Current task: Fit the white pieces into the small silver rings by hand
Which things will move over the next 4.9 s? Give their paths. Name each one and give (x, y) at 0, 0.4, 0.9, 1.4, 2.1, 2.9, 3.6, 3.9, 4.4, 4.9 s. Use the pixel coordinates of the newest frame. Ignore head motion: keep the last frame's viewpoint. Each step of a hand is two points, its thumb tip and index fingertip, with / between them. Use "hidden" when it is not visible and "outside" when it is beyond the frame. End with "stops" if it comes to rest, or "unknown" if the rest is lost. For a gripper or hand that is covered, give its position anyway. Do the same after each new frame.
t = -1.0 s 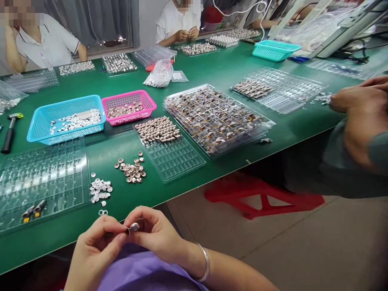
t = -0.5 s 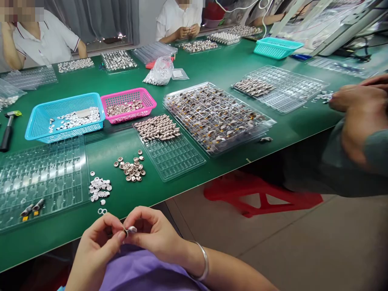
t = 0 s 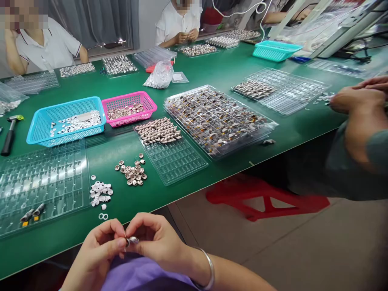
silver earbud with cap: (132, 241) (136, 234) (134, 232) (135, 228) (132, 230) (132, 235) (129, 238) (127, 236) (124, 241) (125, 244)
left hand: (129, 238)/(122, 241) (129, 233)/(123, 236) (126, 233)/(121, 237) (126, 230)/(122, 234) (123, 228)/(123, 234) (126, 231)/(119, 233) (119, 241)/(124, 236) (121, 241)/(122, 235) (123, 247)/(123, 236) (126, 251)/(126, 239)
right hand: (126, 256)/(129, 238) (127, 262)/(131, 232) (124, 256)/(131, 229) (125, 251)/(132, 227) (123, 246)/(131, 226) (126, 248)/(127, 230) (129, 251)/(129, 236) (127, 244)/(125, 233) (130, 241)/(124, 243) (131, 247)/(123, 247)

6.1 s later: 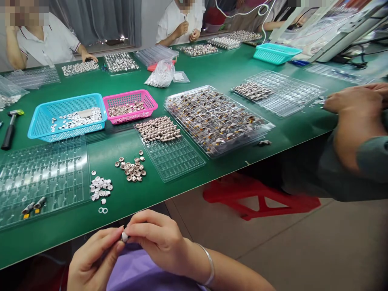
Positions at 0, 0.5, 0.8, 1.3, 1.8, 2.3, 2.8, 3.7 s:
silver earbud with cap: (124, 237) (124, 241) (123, 243) (124, 243) (124, 240) (127, 246) (128, 251) (133, 264)
left hand: (122, 247)/(124, 235) (120, 253)/(125, 241) (118, 253)/(122, 242) (118, 256)/(124, 244) (118, 256)/(123, 242) (122, 252)/(128, 252) (125, 251)/(128, 259) unknown
right hand: (132, 236)/(122, 238) (135, 240)/(123, 243) (136, 243)/(123, 244) (138, 242)/(123, 244) (138, 240)/(125, 249) (134, 241)/(131, 254) (130, 249)/(132, 257) (144, 255)/(138, 274)

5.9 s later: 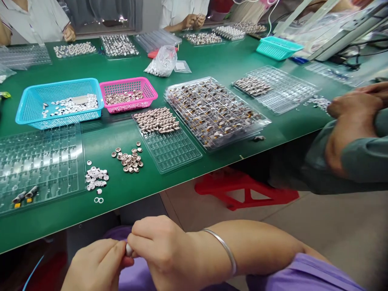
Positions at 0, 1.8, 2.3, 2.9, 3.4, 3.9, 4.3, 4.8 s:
right hand: (145, 257)/(139, 262) (149, 248)/(140, 254) (148, 250)/(146, 259) (148, 249)/(146, 258) (150, 249)/(145, 258) (154, 247)/(148, 258) (156, 251)/(148, 258) (150, 254)/(144, 263)

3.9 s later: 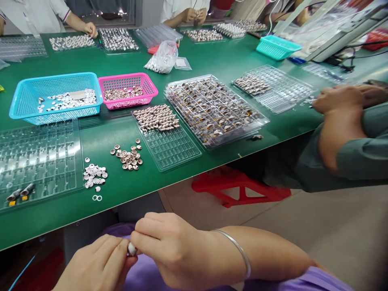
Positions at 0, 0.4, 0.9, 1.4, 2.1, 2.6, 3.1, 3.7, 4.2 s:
silver earbud with cap: (132, 248) (132, 248) (131, 252) (136, 254) (133, 230) (159, 126) (154, 128) hidden hidden
silver earbud with yellow tab: (28, 191) (28, 191) (28, 191) (28, 191) (28, 191) (28, 191) (28, 191) (12, 201) (54, 209)
small white round piece: hidden hidden hidden hidden hidden hidden hidden (90, 174) (79, 192)
right hand: (153, 245)/(147, 255) (155, 249)/(147, 255) (150, 252)/(144, 261) (147, 260)/(145, 265) (142, 230)/(136, 230) (164, 128)/(158, 131) (154, 133)/(150, 134) (93, 174)/(91, 178) (82, 196)/(78, 197)

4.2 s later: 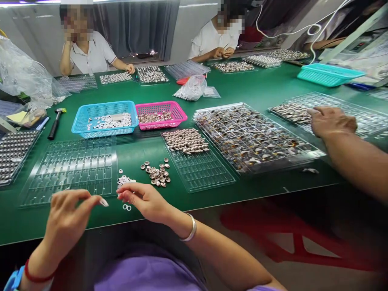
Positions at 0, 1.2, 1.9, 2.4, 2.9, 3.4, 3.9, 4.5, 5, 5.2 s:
silver earbud with yellow tab: (103, 202) (162, 226) (162, 223) (163, 222) (163, 222) (165, 228) stops
small white round piece: (119, 193) (143, 224) (144, 223) (144, 228) (143, 231) (145, 229) (145, 236) stops
left hand: (87, 199)/(96, 198) (134, 231)/(137, 230) (135, 228)/(141, 226) (138, 230)/(142, 236) (138, 229)/(139, 239) (138, 233)/(145, 234) (137, 236)/(140, 244) (138, 232)/(141, 240) (138, 234)/(139, 241) (138, 236)/(140, 245)
right hand: (122, 197)/(117, 198) (150, 227)/(147, 231) (151, 224)/(149, 231) (150, 229)/(149, 233) (146, 233)/(151, 234) (150, 233)/(153, 237) (147, 239)/(153, 239) (148, 235)/(152, 237) (148, 236)/(154, 238) (148, 238)/(153, 240)

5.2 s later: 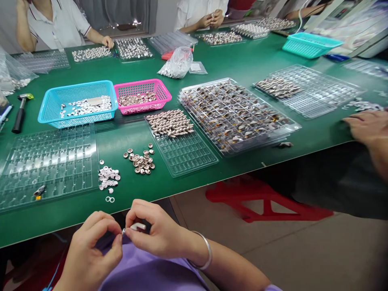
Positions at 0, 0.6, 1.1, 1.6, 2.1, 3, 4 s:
small white round piece: (124, 231) (122, 239) (123, 236) (123, 236) (123, 238) (122, 239) (120, 242)
left hand: (118, 233)/(120, 242) (116, 236)/(116, 246) (117, 238)/(117, 246) (117, 237)/(117, 248) (118, 238)/(116, 250) (117, 239)/(115, 249) (125, 238)/(114, 248)
right hand: (127, 234)/(132, 236) (124, 243)/(129, 236) (124, 241)/(129, 233) (125, 238)/(131, 238) (125, 240)/(132, 240) (122, 239)/(129, 238) (124, 243)/(127, 238)

